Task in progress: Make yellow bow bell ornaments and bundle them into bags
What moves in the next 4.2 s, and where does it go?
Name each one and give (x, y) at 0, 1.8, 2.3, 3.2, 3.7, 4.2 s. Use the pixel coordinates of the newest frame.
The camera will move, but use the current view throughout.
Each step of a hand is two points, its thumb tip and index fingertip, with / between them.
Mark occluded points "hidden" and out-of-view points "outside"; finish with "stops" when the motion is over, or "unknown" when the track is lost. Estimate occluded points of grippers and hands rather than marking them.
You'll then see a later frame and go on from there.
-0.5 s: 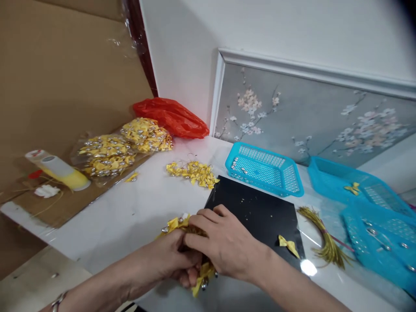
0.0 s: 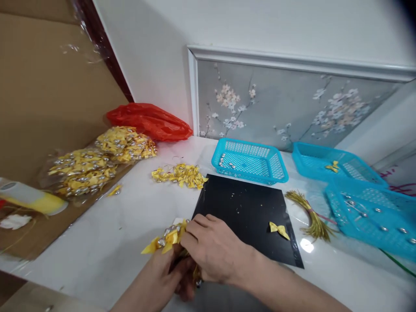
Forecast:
bunch of yellow bow bell ornaments: (176, 247) hidden hidden (196, 230) (198, 225) (188, 225)
thin white tie string: hidden hidden (356, 187) (256, 205) (237, 214) (238, 213)
right hand: (190, 258)/(185, 244) (338, 177)/(340, 174) (362, 167)/(356, 168) (216, 222)/(206, 225) (238, 201)/(232, 197) (265, 209)/(264, 217)

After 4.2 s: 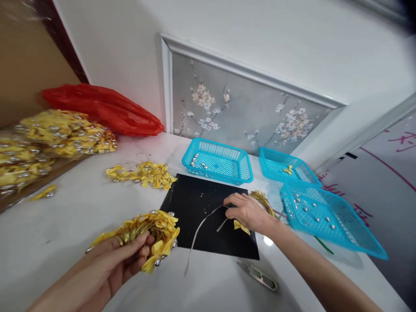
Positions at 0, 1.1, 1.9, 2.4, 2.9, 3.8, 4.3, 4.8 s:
bunch of yellow bow bell ornaments: (144, 236) (153, 243) (154, 242) (157, 242) (156, 240) (164, 248) (160, 253) (158, 258)
thin white tie string: (205, 218) (178, 240) (177, 243) (179, 271) hidden hidden hidden hidden
left hand: (150, 242)/(148, 233) (167, 240)/(164, 251) (168, 239)/(167, 244) (173, 243)/(171, 247) (176, 239)/(172, 248) (159, 271)/(167, 257) (153, 258)/(153, 282) (144, 265)/(154, 283)
right hand: (231, 212)/(229, 221) (190, 234)/(183, 242) (193, 243)/(183, 251) (189, 241)/(180, 249) (182, 242)/(176, 248) (165, 257)/(157, 252) (173, 249)/(165, 249) (167, 254)/(158, 254)

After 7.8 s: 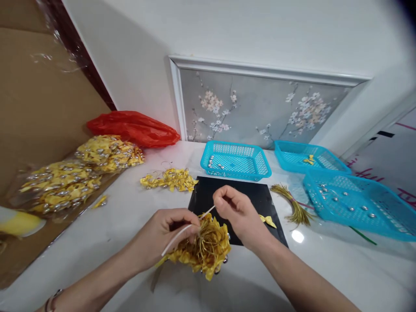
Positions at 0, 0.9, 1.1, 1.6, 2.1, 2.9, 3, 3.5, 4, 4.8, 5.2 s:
bunch of yellow bow bell ornaments: (202, 246) (206, 248) (207, 248) (202, 240) (207, 242) (211, 244) (211, 245) stops
thin white tie string: (198, 219) (201, 229) (201, 229) (202, 235) (205, 235) (210, 239) (212, 237) (215, 234) (215, 238) (215, 244) (215, 246)
left hand: (201, 225)/(198, 237) (189, 243)/(203, 244) (187, 240)/(201, 239) (179, 234)/(177, 247) (199, 240)/(201, 231) (208, 240)/(208, 256) (212, 239)/(213, 252) (214, 236)/(213, 242) (211, 240)/(211, 237) (209, 238)/(216, 244) (207, 240)/(213, 245)
right hand: (214, 199)/(218, 208) (208, 226)/(193, 230) (205, 224)/(197, 231) (234, 221)/(232, 232) (218, 214)/(220, 229) (220, 222)/(222, 235) (220, 222)/(222, 234) (222, 212)/(221, 223) (213, 229)/(211, 241) (215, 239)/(215, 238) (213, 240)/(215, 240)

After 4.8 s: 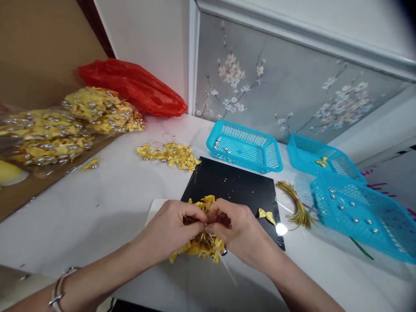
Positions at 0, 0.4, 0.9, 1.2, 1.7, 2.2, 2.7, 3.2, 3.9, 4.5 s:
thin white tie string: (209, 232) (208, 234) (204, 233) (202, 229) (204, 234) (202, 227) (205, 227) (204, 223) (205, 222) (199, 224)
left hand: (203, 224)/(209, 232) (200, 226)/(206, 232) (198, 226)/(208, 235) (195, 225)/(210, 211) (197, 219)/(210, 200) (193, 220)/(214, 204) (190, 225)/(208, 213) (184, 224)/(198, 220) (194, 213)/(200, 225) (194, 216)/(207, 211)
right hand: (209, 226)/(210, 226) (207, 227)/(210, 228) (205, 225)/(209, 226) (210, 222)/(202, 228) (212, 218)/(207, 228) (212, 222)/(207, 233) (219, 218)/(213, 233) (222, 216)/(218, 233) (220, 214)/(216, 227) (213, 220)/(204, 227)

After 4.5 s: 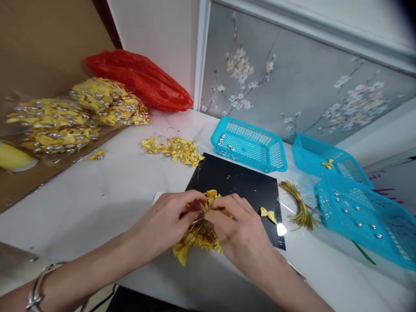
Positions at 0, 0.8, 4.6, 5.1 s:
bunch of yellow bow bell ornaments: (202, 227) (206, 223) (151, 195) (151, 195)
thin white tie string: (202, 218) (212, 219) (156, 183) (156, 183)
clear plastic bag: hidden hidden (347, 207) (300, 231)
left hand: (197, 210)/(210, 206) (182, 216)/(211, 214) (257, 190)/(235, 155) (290, 196)/(277, 201)
right hand: (215, 215)/(206, 221) (230, 211)/(225, 207) outside/(389, 184) (385, 183)/(352, 186)

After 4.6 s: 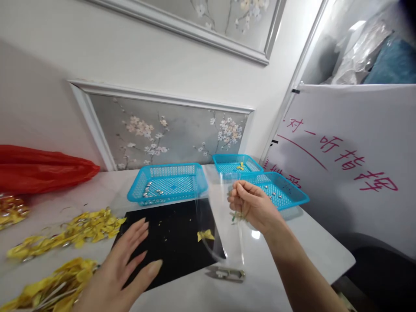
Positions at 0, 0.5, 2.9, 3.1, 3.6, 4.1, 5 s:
bunch of yellow bow bell ornaments: (55, 290) (55, 290) (55, 290) (55, 290) (55, 290) (55, 290) outside
thin white tie string: (57, 290) (57, 290) (57, 290) (57, 290) (57, 290) outside outside
clear plastic bag: (220, 217) (194, 259) (92, 278) (45, 292) outside hidden hidden
left hand: (156, 245)/(143, 218) (173, 236)/(171, 245) (50, 254)/(63, 252) outside unknown
right hand: (237, 184)/(235, 189) (227, 191)/(226, 197) (167, 207)/(169, 192) (159, 217)/(141, 237) outside unknown

